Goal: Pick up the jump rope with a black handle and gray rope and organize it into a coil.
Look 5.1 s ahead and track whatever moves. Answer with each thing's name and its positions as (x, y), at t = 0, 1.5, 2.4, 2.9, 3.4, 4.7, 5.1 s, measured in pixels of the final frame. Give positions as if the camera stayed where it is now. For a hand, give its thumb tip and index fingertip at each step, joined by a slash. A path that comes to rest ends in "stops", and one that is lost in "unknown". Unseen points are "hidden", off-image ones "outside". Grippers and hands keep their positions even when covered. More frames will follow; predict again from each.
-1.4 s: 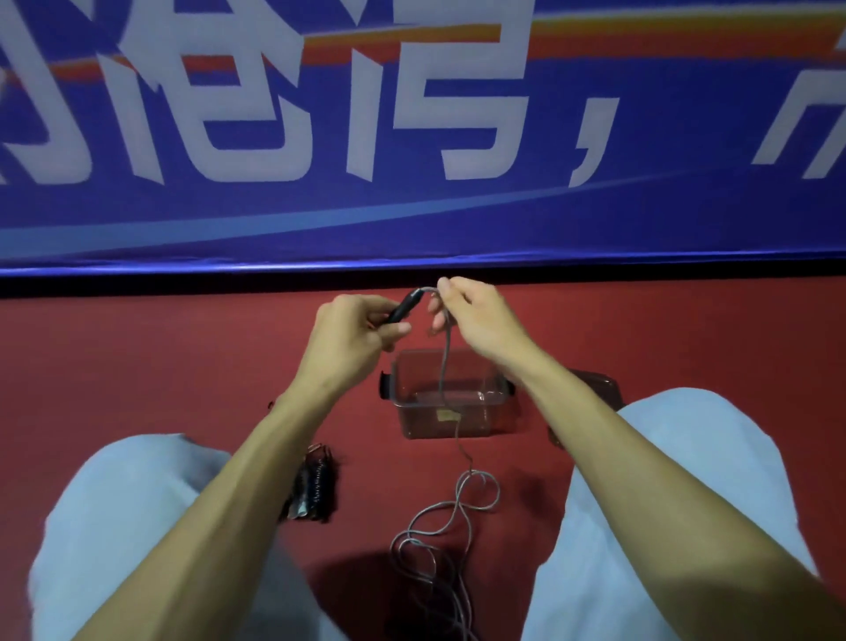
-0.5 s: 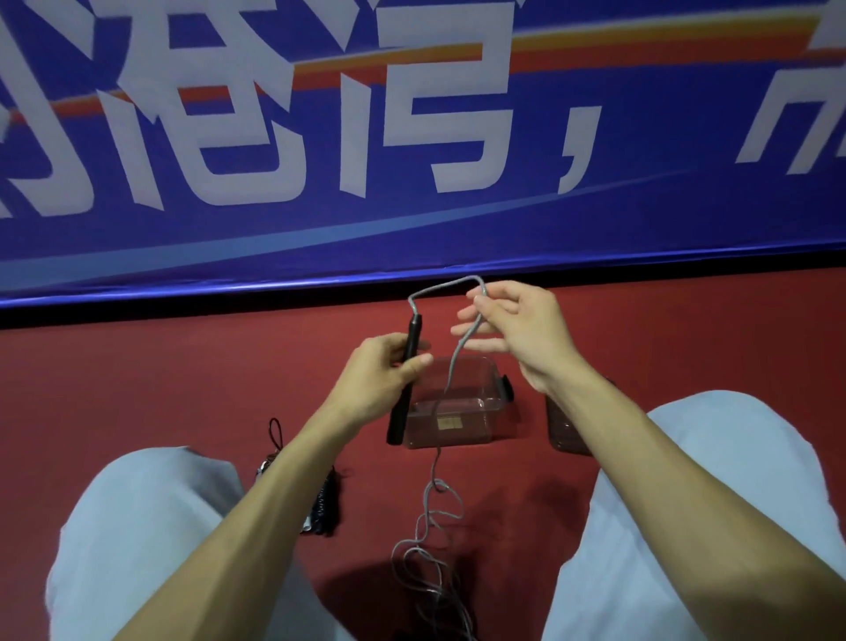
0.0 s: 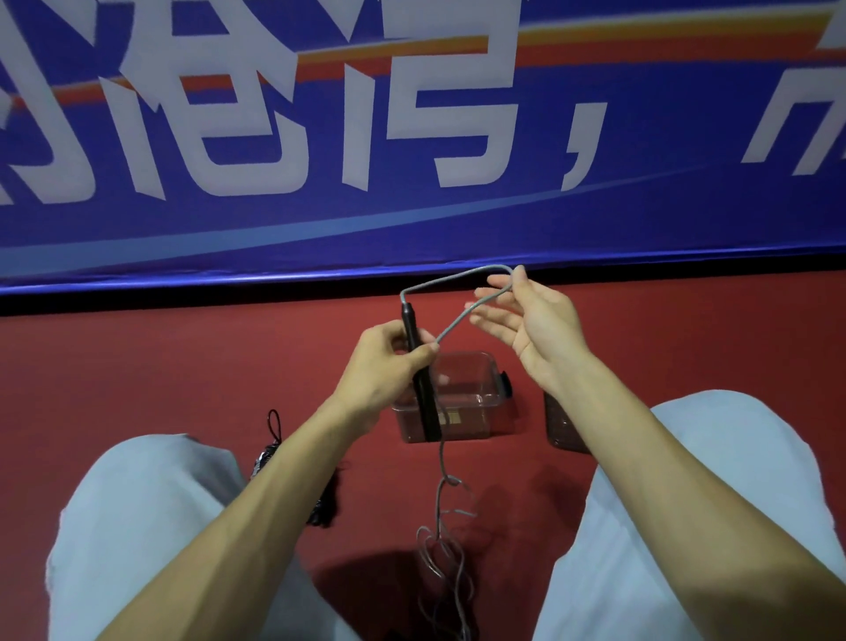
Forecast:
gray jump rope with black handles: (422, 373) (442, 386) (391, 358) (447, 400) (403, 336) (436, 375) (397, 327)
left hand: (435, 346)/(433, 346) (460, 358)/(460, 362) (400, 327)/(405, 320) (468, 383)/(476, 379) (395, 303)/(397, 304) (448, 344)/(449, 345) (384, 291)/(394, 290)
right hand: (516, 268)/(486, 282) (485, 315)/(475, 320) (461, 317)/(453, 309) (499, 292)/(498, 280) (445, 364)/(428, 361) (499, 287)/(496, 288) (443, 379)/(416, 364)

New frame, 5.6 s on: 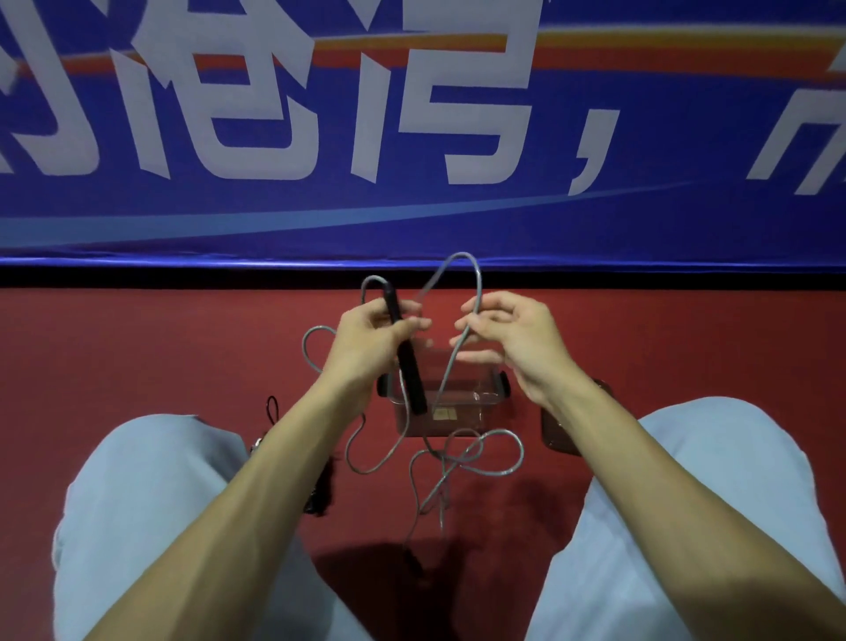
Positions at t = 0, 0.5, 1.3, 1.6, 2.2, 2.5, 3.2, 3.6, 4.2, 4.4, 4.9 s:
gray jump rope with black handles: (406, 352) (426, 381) (379, 306) (387, 302) (424, 376) (429, 360) (379, 307) (405, 359) (436, 369) (418, 335) (385, 316)
left hand: (421, 325)/(422, 313) (445, 355)/(452, 356) (357, 272)/(361, 269) (365, 271)/(380, 273) (447, 354)/(455, 353) (438, 323)/(442, 325) (358, 279)/(367, 281) (410, 327)/(414, 319) (450, 337)/(452, 334) (412, 295)/(417, 295) (367, 280)/(370, 281)
right hand: (469, 320)/(464, 314) (501, 288)/(499, 286) (449, 405)/(439, 392) (428, 386)/(421, 390) (500, 285)/(492, 283) (496, 288)/(479, 299) (439, 389)/(434, 390) (484, 317)/(470, 301) (501, 286)/(485, 292) (461, 342)/(445, 337) (454, 357)/(440, 347)

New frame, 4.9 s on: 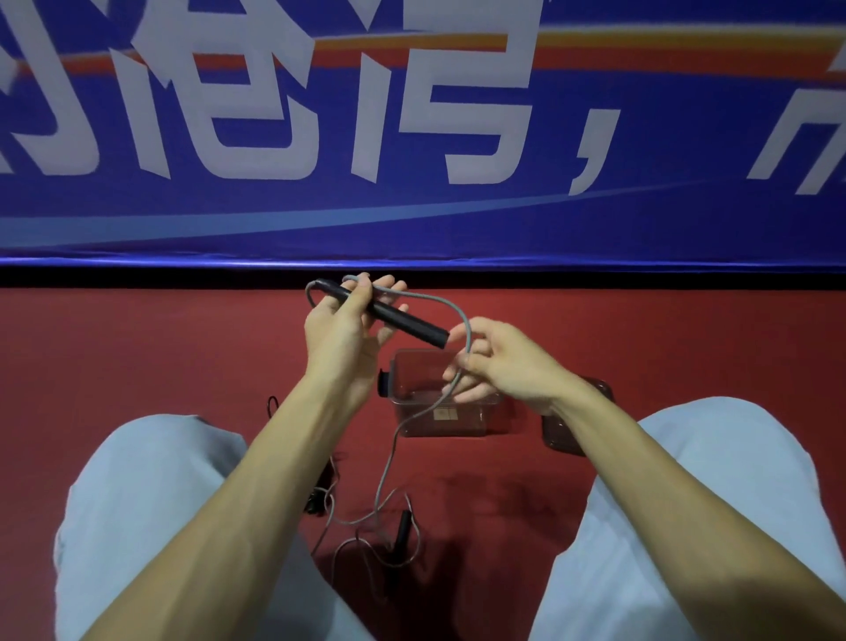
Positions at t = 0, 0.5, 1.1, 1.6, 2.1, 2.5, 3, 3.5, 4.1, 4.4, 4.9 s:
gray jump rope with black handles: (390, 316) (437, 392) (421, 332) (402, 333) (448, 392) (442, 353) (410, 312) (427, 376) (418, 346) (405, 336) (410, 357)
left hand: (372, 280)/(375, 281) (461, 375)/(476, 368) (416, 300)/(416, 288) (395, 301)/(397, 285) (470, 369)/(478, 361) (445, 317)/(449, 311) (391, 284)/(395, 286) (439, 350)/(451, 342) (402, 300)/(403, 306) (384, 293)/(389, 295) (417, 323)/(420, 336)
right hand: (458, 357)/(445, 347) (512, 289)/(500, 275) (473, 355)/(458, 331) (458, 356)/(450, 349) (515, 292)/(515, 280) (493, 312)/(481, 308) (438, 391)/(439, 397) (491, 309)/(480, 316) (454, 342)/(444, 357) (440, 361)/(436, 346) (426, 367)/(435, 365)

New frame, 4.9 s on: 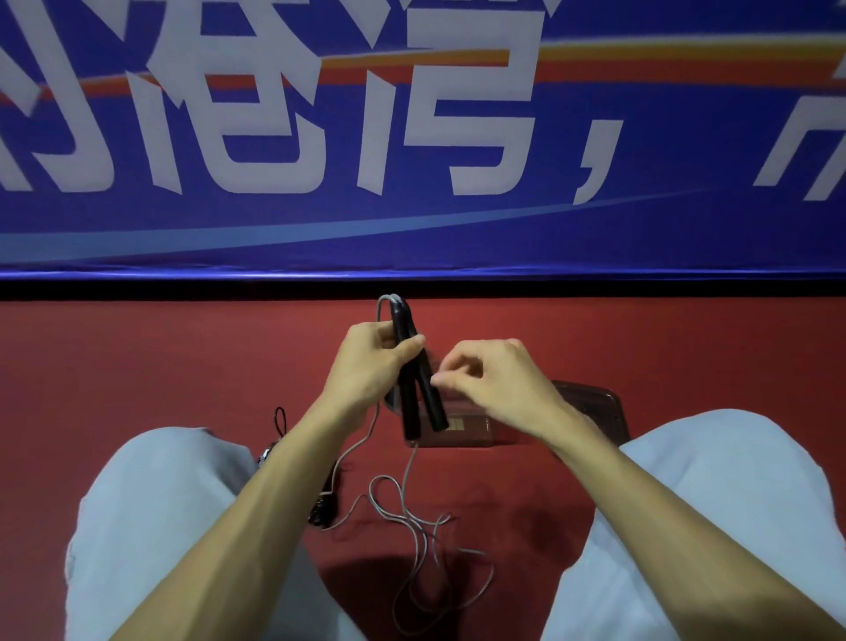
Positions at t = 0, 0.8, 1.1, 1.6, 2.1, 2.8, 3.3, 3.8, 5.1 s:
gray jump rope with black handles: (414, 369) (431, 377) (442, 366) (457, 354) (430, 322) (333, 293) (412, 324) (484, 390) (446, 384)
left hand: (420, 336)/(423, 348) (431, 379)/(447, 361) (440, 378)/(438, 372) (469, 375)/(461, 362) (444, 332)/(428, 358) (350, 280)/(367, 293) (424, 326)/(411, 336) (491, 377)/(444, 418) (419, 355)/(399, 397)
right hand: (429, 379)/(438, 377) (444, 350)/(473, 389) (474, 340)/(477, 358) (513, 297)/(503, 322) (492, 286)/(485, 332) (427, 400)/(453, 424) (480, 335)/(475, 347) (478, 337)/(500, 326) (452, 378)/(448, 377)

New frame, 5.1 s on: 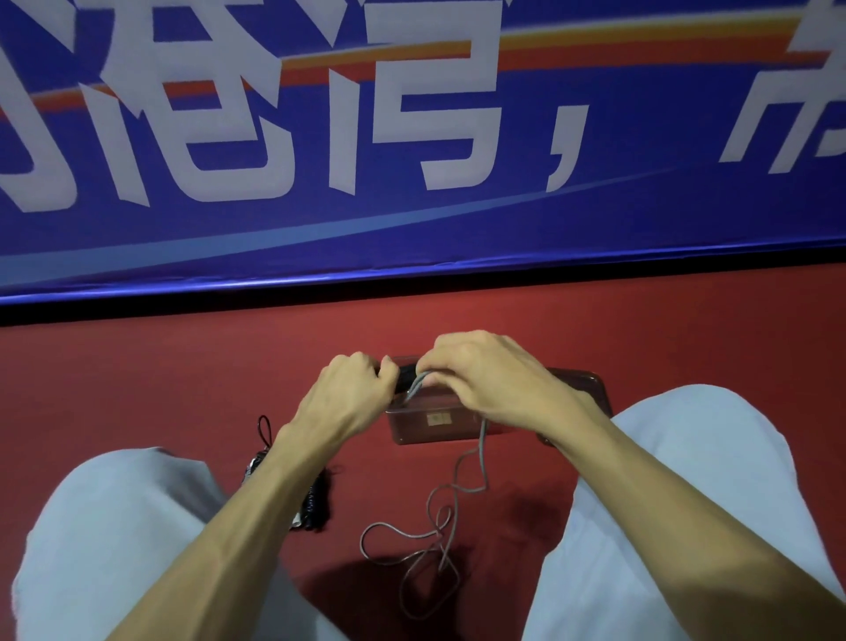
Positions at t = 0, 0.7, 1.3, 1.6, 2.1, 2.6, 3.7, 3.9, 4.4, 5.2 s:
gray jump rope with black handles: (415, 379) (427, 386) (451, 388) (419, 328) (394, 323) (435, 403) (444, 366) (416, 320) (387, 324) (440, 403)
left hand: (388, 353)/(371, 397) (396, 343)/(392, 367) (416, 412)/(427, 364) (388, 349)/(403, 319) (376, 330)/(379, 321) (411, 417)/(402, 395) (415, 400)/(424, 384) (398, 351)/(403, 315) (382, 342)/(371, 334) (415, 424)/(415, 393)
right hand: (418, 373)/(416, 372) (414, 353)/(414, 360) (430, 356)/(449, 367) (464, 295)/(439, 321) (436, 400)/(434, 399) (430, 365)/(424, 366) (449, 328)/(456, 344) (439, 340)/(423, 343) (449, 392)/(432, 399) (427, 376)/(422, 381)

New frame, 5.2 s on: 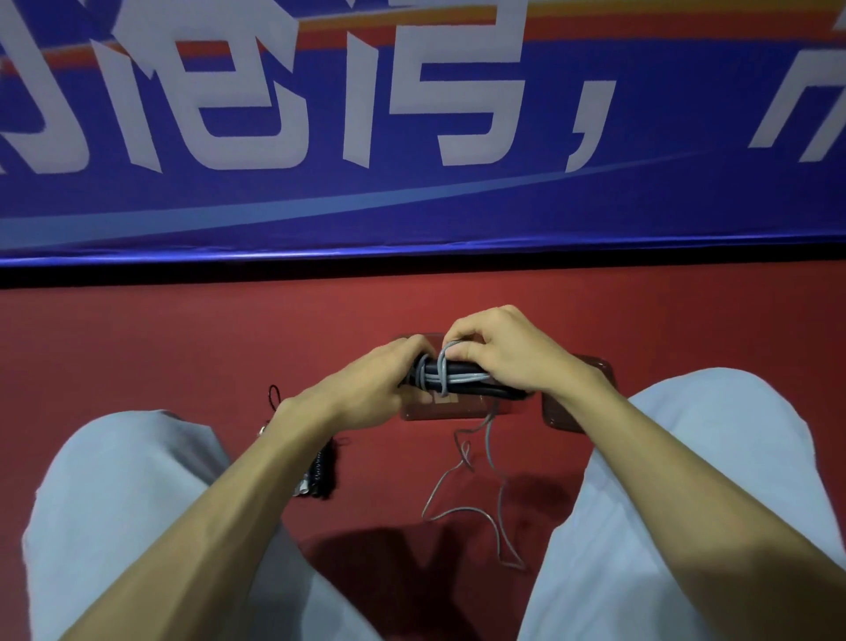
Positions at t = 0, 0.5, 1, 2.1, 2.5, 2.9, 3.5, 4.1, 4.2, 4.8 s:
gray jump rope with black handles: (456, 377) (464, 353) (419, 283) (452, 391) (460, 360) (408, 278) (408, 312) (462, 387) (463, 379) (418, 304)
left hand: (430, 397)/(431, 367) (429, 365)/(438, 353) (401, 302)/(418, 285) (419, 404)/(424, 378) (433, 370)/(449, 353) (392, 297)/(415, 270) (394, 328)/(391, 291) (467, 404)/(453, 371) (463, 394)/(457, 364) (411, 303)/(426, 275)
right hand: (444, 349)/(439, 355) (462, 295)/(453, 323) (442, 330)/(425, 321) (439, 350)/(451, 341) (461, 306)/(464, 310) (438, 361)/(449, 367) (444, 341)/(430, 337) (446, 339)/(458, 326) (454, 335)/(463, 322) (453, 348)/(435, 327)

